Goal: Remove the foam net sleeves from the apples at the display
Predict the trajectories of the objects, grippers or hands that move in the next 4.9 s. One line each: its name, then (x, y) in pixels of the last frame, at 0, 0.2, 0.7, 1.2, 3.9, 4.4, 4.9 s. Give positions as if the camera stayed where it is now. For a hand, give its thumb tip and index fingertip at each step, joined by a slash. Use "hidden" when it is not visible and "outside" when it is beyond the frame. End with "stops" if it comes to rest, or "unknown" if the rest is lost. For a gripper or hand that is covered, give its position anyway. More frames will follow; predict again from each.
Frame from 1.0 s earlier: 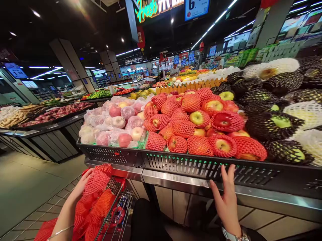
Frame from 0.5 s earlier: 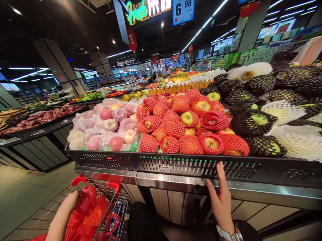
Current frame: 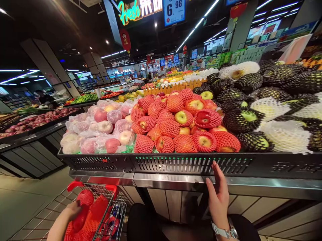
pinkish-red foam net sleeve: (93, 193) (97, 187) (165, 188) (166, 195) (201, 95) (203, 97) (203, 108)
red-yellow apple: (219, 130) (219, 130) (219, 130) (219, 130) (207, 119) (211, 119) (277, 97)
dark red apple in foam net: (207, 119) (207, 119) (207, 119) (207, 119) (210, 99) (211, 100) (211, 114)
right hand: (208, 178)/(216, 165) (201, 181)/(196, 176) (179, 191)/(176, 191) (175, 192)/(179, 196) (203, 129)/(204, 123) (213, 128)/(210, 111) (274, 102)/(299, 81)

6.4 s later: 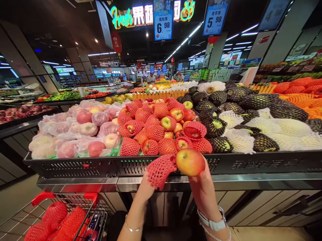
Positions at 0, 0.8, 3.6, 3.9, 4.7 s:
pinkish-red foam net sleeve: (160, 170) (165, 194) (170, 195) (169, 194) (166, 197)
red-yellow apple: (190, 162) (181, 180) (168, 189) (167, 190) (166, 193)
left hand: (163, 171)/(166, 163) (175, 199)/(173, 177) unknown
right hand: (201, 168)/(195, 151) (179, 190)/(186, 167) (193, 189)/(192, 189) (190, 184)/(189, 179) (169, 215)/(172, 180)

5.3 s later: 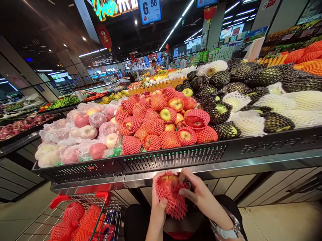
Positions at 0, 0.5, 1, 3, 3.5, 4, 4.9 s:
pinkish-red foam net sleeve: (171, 195) (168, 191) (171, 185) (160, 191) (176, 196) (167, 201) (169, 183)
red-yellow apple: (170, 188) (168, 189) (170, 184) (159, 189) (176, 195) (167, 201) (169, 181)
left hand: (163, 197)/(161, 174) (154, 182)/(162, 177) (157, 187)/(159, 178) (174, 199)/(145, 176) (155, 188)/(162, 176) (143, 210)/(157, 192) (177, 213)/(158, 165)
right hand: (178, 189)/(181, 188) (172, 183)/(171, 177) (168, 199)/(175, 167) (175, 189)/(171, 189) (190, 185)/(174, 173) (185, 211)/(174, 172) (176, 200)/(174, 167)

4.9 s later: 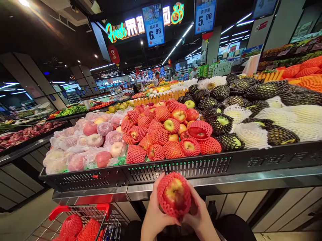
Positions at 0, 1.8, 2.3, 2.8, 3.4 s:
pinkish-red foam net sleeve: (174, 195) (142, 110) stops
red-yellow apple: (174, 193) (142, 110) stops
dark red apple in foam net: (200, 130) (158, 102) stops
orange-red foam net sleeve: hidden hidden (85, 237) outside (91, 234)
left hand: (183, 228)/(163, 175) (107, 199)/(114, 184) outside/(90, 239) outside (85, 233)/(92, 227)
right hand: (181, 213)/(179, 178) (154, 106)/(157, 98) (158, 99)/(163, 92) (183, 174)/(175, 160) (190, 176)/(182, 173)

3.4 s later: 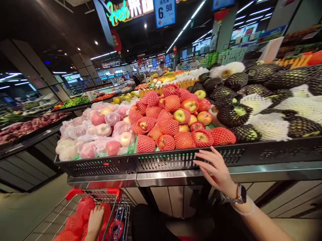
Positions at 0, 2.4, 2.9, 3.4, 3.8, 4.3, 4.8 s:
orange-red foam net sleeve: (104, 213) (155, 196) (163, 198) (155, 197) (154, 191) (153, 189) (181, 173)
yellow-red apple: (204, 118) (174, 185) (171, 190) (156, 194) (156, 188) (155, 187) (184, 174)
left hand: (98, 212)/(104, 207) (154, 191)/(157, 183) (170, 208)/(174, 196) (164, 207)/(158, 191) (161, 199)/(151, 180) (161, 198)/(148, 181) (163, 209)/(171, 200)
right hand: (202, 166)/(194, 162) (178, 198)/(177, 170) (170, 204)/(169, 178) (173, 214)/(167, 192) (166, 201)/(168, 198) (176, 194)/(169, 176) (186, 183)/(183, 165)

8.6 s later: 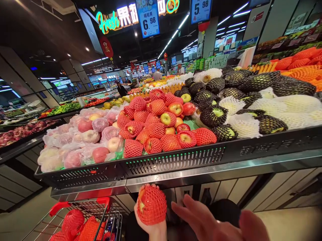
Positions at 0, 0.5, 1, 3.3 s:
orange-red foam net sleeve: hidden hidden (147, 204) (187, 122)
yellow-red apple: hidden hidden (146, 204) (187, 122)
red foam net sleeve: (91, 230) (91, 230) (91, 230) (100, 206)

